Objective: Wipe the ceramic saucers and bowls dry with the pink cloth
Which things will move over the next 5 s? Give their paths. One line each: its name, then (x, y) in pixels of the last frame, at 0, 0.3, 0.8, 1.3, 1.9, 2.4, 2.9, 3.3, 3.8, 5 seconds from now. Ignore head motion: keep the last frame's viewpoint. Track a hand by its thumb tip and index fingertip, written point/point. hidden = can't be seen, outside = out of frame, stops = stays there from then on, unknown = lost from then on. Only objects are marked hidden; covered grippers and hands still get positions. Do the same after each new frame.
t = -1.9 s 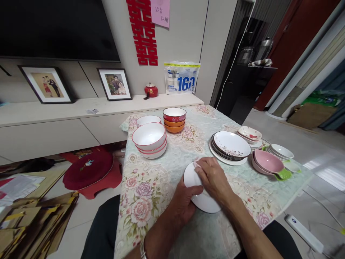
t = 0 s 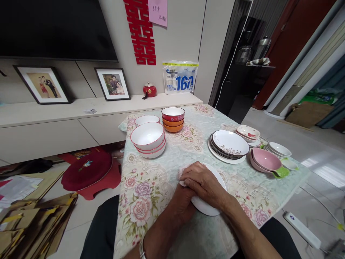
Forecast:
white saucer with brown floral pattern and dark rim: (208, 189) (206, 186) (206, 190) (201, 181) (207, 191) (202, 182) (204, 186) (205, 186) (206, 187) (208, 190)
pink cloth: (182, 178) (203, 165) (184, 178) (205, 163) (193, 166) (190, 169) (204, 167) (202, 173) (192, 177) (204, 165)
left hand: (207, 191)/(204, 176) (204, 184)/(198, 167) (207, 192)/(204, 175) (203, 183)/(193, 163) (207, 192)/(202, 169) (203, 185)/(188, 161) (201, 187)/(196, 164) (198, 193)/(198, 167) (202, 191)/(200, 168) (207, 191)/(203, 169)
right hand: (187, 177)/(181, 180) (205, 163)/(201, 166) (188, 176)/(182, 177) (207, 162)/(203, 162) (197, 167)/(191, 166) (195, 173)/(189, 170) (206, 167)/(200, 165) (202, 175)/(195, 173) (196, 177)/(188, 175) (206, 163)/(200, 163)

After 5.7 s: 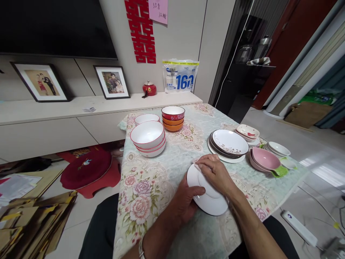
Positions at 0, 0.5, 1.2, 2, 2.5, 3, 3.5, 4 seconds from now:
pink cloth: (197, 166) (190, 171) (201, 165) (200, 165) (200, 166) (190, 177) (195, 168) (206, 167)
left hand: (207, 191)/(204, 168) (210, 189)/(202, 170) (206, 185)/(197, 164) (207, 188)/(199, 165) (206, 188)/(201, 166) (209, 193)/(204, 174) (205, 191)/(203, 169) (204, 188)/(197, 165)
right hand: (200, 165)/(195, 165) (195, 170)/(190, 171) (203, 164)/(199, 163) (202, 164)/(197, 163) (202, 162)/(198, 164) (192, 173)/(188, 177) (200, 168)/(194, 169) (207, 163)/(203, 164)

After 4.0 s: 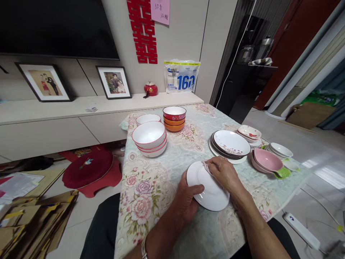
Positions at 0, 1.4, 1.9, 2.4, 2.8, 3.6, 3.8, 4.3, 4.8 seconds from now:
white saucer with brown floral pattern and dark rim: (208, 186) (210, 190) (208, 186) (211, 188) (205, 180) (200, 175) (203, 176) (199, 173) (200, 176)
pink cloth: (207, 168) (193, 170) (188, 176) (205, 166) (199, 167) (201, 168) (197, 168) (192, 181) (213, 170)
left hand: (206, 189)/(199, 166) (210, 194)/(207, 172) (209, 196)/(205, 174) (207, 197)/(204, 167) (203, 192)/(197, 164) (186, 165)/(195, 161) (185, 164)/(199, 160) (181, 164)/(196, 160) (185, 168)/(193, 164)
right hand: (208, 164)/(204, 165) (199, 170)/(194, 173) (194, 173)/(189, 176) (207, 162)/(202, 164) (201, 166)/(196, 161) (205, 168)/(202, 168) (199, 167)/(196, 165) (196, 187)/(195, 191) (214, 168)/(211, 169)

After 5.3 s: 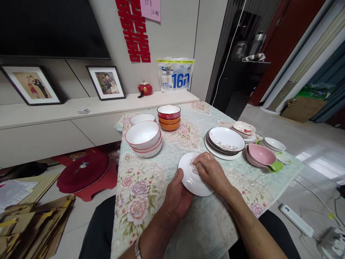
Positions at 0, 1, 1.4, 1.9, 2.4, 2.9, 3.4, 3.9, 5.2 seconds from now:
white saucer with brown floral pattern and dark rim: (197, 174) (199, 177) (192, 170) (199, 174) (191, 169) (200, 174) (190, 168) (194, 161) (200, 177)
pink cloth: (195, 165) (191, 165) (205, 168) (201, 161) (198, 165) (185, 168) (188, 165) (199, 161) (209, 154)
left hand: (183, 166)/(191, 161) (186, 168)/(191, 162) (180, 166)/(182, 159) (188, 168)/(190, 160) (178, 164)/(182, 156) (183, 166)/(193, 162) (175, 162)/(187, 155) (178, 163)/(185, 157) (192, 172)/(191, 162)
right hand: (200, 166)/(193, 167) (195, 163)/(190, 164) (208, 164)/(207, 166) (203, 159)/(200, 157) (201, 162)/(199, 163) (189, 166)/(184, 163) (193, 189)/(183, 168) (209, 168)/(196, 157) (210, 160)/(204, 149)

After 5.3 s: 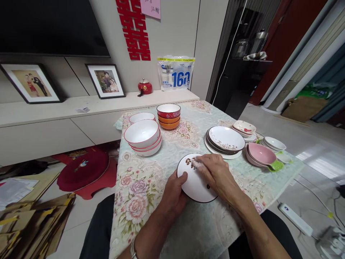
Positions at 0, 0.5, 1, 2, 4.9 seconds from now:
white saucer with brown floral pattern and dark rim: (199, 178) (198, 178) (199, 178) (198, 176) (225, 137)
pink cloth: (197, 163) (193, 162) (184, 176) (189, 184) (215, 181)
left hand: (192, 171)/(191, 162) (183, 166)/(189, 161) (178, 162)/(193, 161) (184, 165)/(193, 162) (196, 176)/(197, 170)
right hand: (202, 165)/(197, 157) (197, 164)/(192, 156) (190, 177)/(180, 174) (195, 187)/(185, 185) (236, 148)/(241, 155)

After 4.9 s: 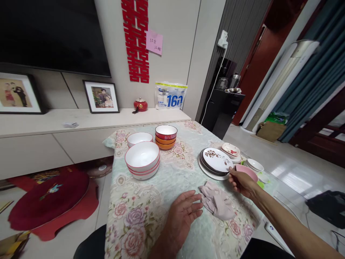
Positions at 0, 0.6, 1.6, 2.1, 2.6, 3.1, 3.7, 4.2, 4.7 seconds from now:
pink cloth: (217, 200) (217, 200) (217, 200) (217, 200) (211, 191) (201, 190) (190, 188) (191, 185) (190, 188)
white bowl with pink rim: (142, 157) (143, 157) (172, 156) (187, 181) (186, 181) stops
left hand: (196, 199)/(196, 193) (196, 204)/(196, 195) (187, 194)/(191, 191) (181, 185)/(179, 176) (186, 188)/(174, 174) (191, 192)/(177, 174) (187, 188)/(174, 175) (183, 186)/(175, 176) (183, 187)/(175, 176)
right hand: (227, 170)/(231, 177) (157, 146)/(159, 155) (182, 158)/(176, 150) (199, 180)/(194, 174) (211, 191)/(204, 183) (188, 197)/(179, 192) (192, 202)/(181, 203) (191, 201)/(182, 202) (193, 208)/(178, 202)

